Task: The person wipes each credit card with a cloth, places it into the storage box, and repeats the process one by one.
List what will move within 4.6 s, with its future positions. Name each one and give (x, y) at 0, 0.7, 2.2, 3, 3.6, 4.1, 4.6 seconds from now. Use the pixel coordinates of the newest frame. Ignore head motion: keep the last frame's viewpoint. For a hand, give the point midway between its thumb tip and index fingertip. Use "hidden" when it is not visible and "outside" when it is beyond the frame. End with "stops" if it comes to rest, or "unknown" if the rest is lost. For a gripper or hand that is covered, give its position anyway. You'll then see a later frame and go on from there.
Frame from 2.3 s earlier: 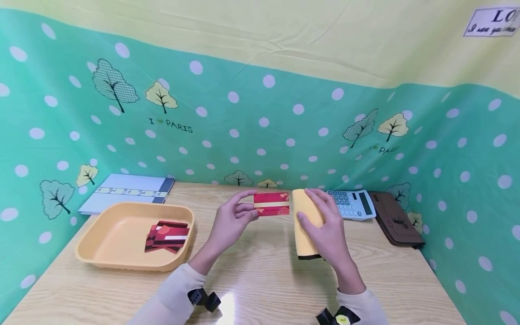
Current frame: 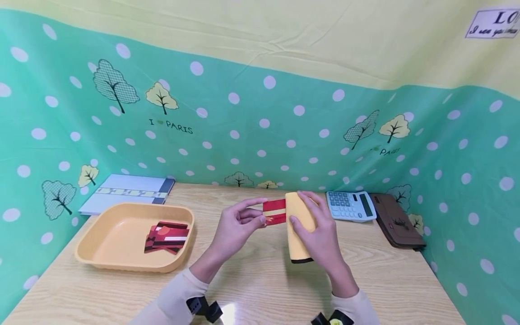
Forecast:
red credit card: (278, 211) (275, 208) (270, 204) (265, 203) (266, 203) (265, 204) (270, 206)
folded yellow cloth: (300, 227) (310, 222) (313, 221) (313, 222) (313, 222) (310, 224) (303, 227)
left hand: (263, 211) (254, 206) (251, 204) (247, 204) (248, 200) (248, 200) (252, 204)
right hand: (292, 207) (304, 202) (308, 202) (308, 202) (308, 202) (304, 203) (296, 207)

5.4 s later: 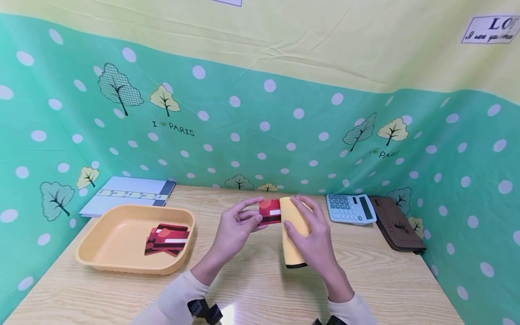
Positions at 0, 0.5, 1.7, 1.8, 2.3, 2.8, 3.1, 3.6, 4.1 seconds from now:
red credit card: (273, 210) (267, 214) (272, 215) (273, 214) (270, 211) (255, 198) (234, 197) (191, 203) (166, 213)
folded yellow cloth: (294, 232) (284, 237) (292, 232) (294, 232) (303, 227) (307, 225) stops
left hand: (260, 209) (263, 213) (262, 213) (262, 212) (252, 206) (235, 193) (213, 190) (169, 197) (142, 206)
right hand: (286, 212) (275, 218) (284, 213) (287, 212) (296, 208) (301, 207) stops

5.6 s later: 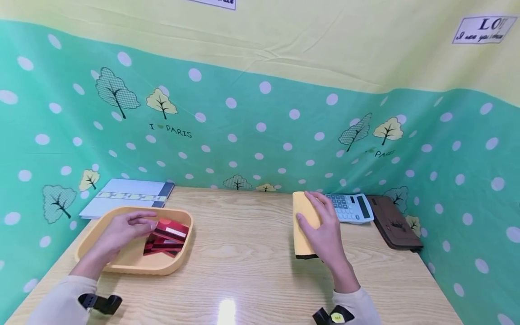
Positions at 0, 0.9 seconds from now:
folded yellow cloth: (306, 225) (334, 261)
left hand: (150, 221) (172, 214)
right hand: (299, 206) (325, 240)

